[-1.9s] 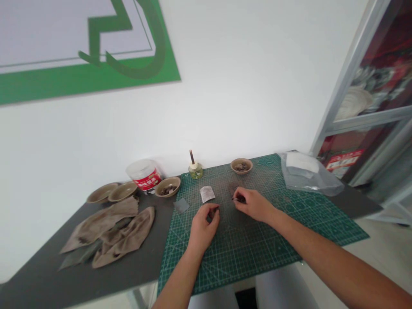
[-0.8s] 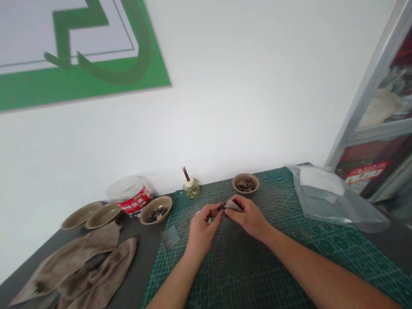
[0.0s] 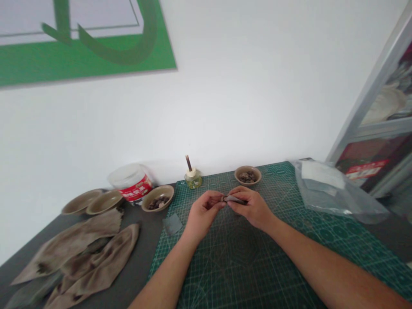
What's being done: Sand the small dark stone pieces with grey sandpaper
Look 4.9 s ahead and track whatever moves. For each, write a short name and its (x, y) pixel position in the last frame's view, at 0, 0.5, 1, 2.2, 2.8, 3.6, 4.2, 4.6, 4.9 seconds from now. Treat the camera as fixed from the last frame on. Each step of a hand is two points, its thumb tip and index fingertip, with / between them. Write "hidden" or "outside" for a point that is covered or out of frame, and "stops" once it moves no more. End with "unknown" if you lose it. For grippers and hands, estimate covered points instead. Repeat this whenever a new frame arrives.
grey sandpaper piece: (234, 199) (234, 200) (235, 201) (235, 202) (238, 192) (233, 195) (234, 194) (238, 190) (235, 193)
left hand: (225, 204)/(225, 196) (227, 207)/(227, 201) (227, 208)/(227, 202) (227, 210)/(226, 204) (225, 205)/(222, 199) (227, 207)/(224, 207) stops
right hand: (230, 205)/(225, 202) (230, 206)/(226, 205) (230, 207)/(227, 206) (230, 209)/(227, 209) (236, 196)/(231, 195) (231, 200)/(231, 205) (232, 198)/(232, 204) (235, 194)/(235, 200) (233, 198)/(233, 203)

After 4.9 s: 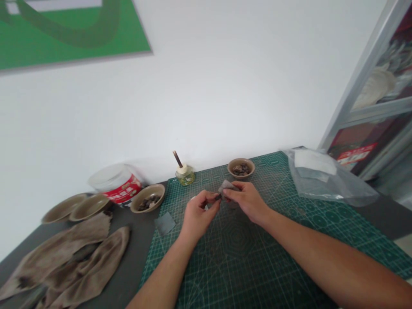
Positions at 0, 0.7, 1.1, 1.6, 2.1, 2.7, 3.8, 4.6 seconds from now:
grey sandpaper piece: (227, 187) (231, 186) (231, 184) (227, 190) (224, 190) (229, 186) (226, 188) (234, 181)
right hand: (225, 192)/(225, 198) (226, 192)/(226, 193) (228, 189)/(227, 191) (224, 194)/(221, 193) (222, 195)/(220, 195) (225, 191)/(224, 191) (223, 193)/(221, 195) (229, 186)/(229, 187)

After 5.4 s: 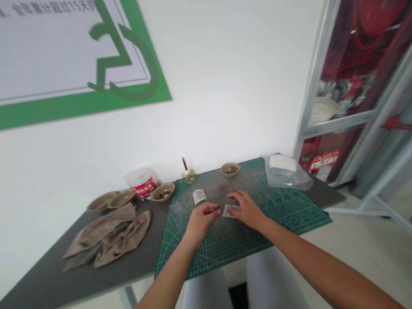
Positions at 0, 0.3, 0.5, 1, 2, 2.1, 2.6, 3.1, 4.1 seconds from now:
small dark stone piece: (218, 209) (233, 212) (233, 207) (235, 204) (234, 217) (231, 216) (232, 217) (234, 220) (238, 214)
grey sandpaper piece: (230, 211) (230, 211) (230, 211) (233, 211) (228, 217) (226, 217) (224, 219) (226, 218) (227, 217)
left hand: (222, 212)/(221, 207) (230, 214)/(227, 212) (224, 208)/(224, 209) (228, 218)/(234, 210) (223, 220)/(229, 214) (223, 221)/(229, 214) (219, 223)/(229, 215) stops
right hand: (229, 210)/(227, 198) (231, 218)/(227, 214) (235, 208)/(232, 203) (237, 203)/(234, 199) (231, 222)/(230, 221) (231, 221)/(230, 221) (230, 223)/(229, 224) (232, 224)/(232, 225) (234, 219)/(234, 219)

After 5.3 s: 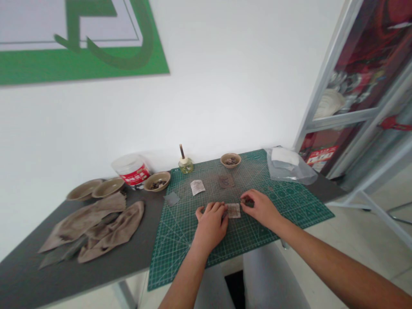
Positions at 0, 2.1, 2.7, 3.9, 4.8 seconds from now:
small dark stone piece: (248, 203) hidden hidden hidden (208, 204)
grey sandpaper piece: (232, 210) hidden hidden (229, 211) (224, 214)
brown sandpaper square: (226, 182) (226, 181) (225, 173) (247, 180) (249, 178)
left hand: (226, 215)/(231, 210) (229, 185)/(222, 173) (229, 178)/(225, 173) (221, 225)/(227, 210) (210, 207)/(207, 208)
right hand: (244, 204)/(242, 200) (257, 200)/(252, 198) (257, 200)/(252, 198) (260, 188)/(255, 181) (224, 231)/(221, 203)

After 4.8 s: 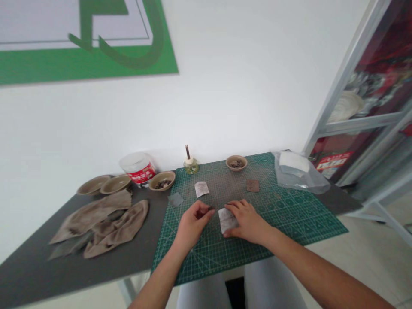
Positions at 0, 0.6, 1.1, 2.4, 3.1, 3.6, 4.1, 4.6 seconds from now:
small dark stone piece: (211, 209) (217, 190) (219, 179) (219, 182) stops
grey sandpaper piece: (227, 221) (236, 182) (232, 167) (227, 179) stops
left hand: (214, 213)/(210, 213) (221, 195)/(218, 189) (222, 181)/(220, 179) (220, 186)/(221, 181) stops
right hand: (227, 239)/(225, 208) (228, 180)/(227, 179) (227, 169)/(228, 171) (222, 185)/(223, 182) (223, 183)/(223, 181) (223, 185)/(222, 181) (224, 185)/(224, 183) (223, 187)/(225, 185)

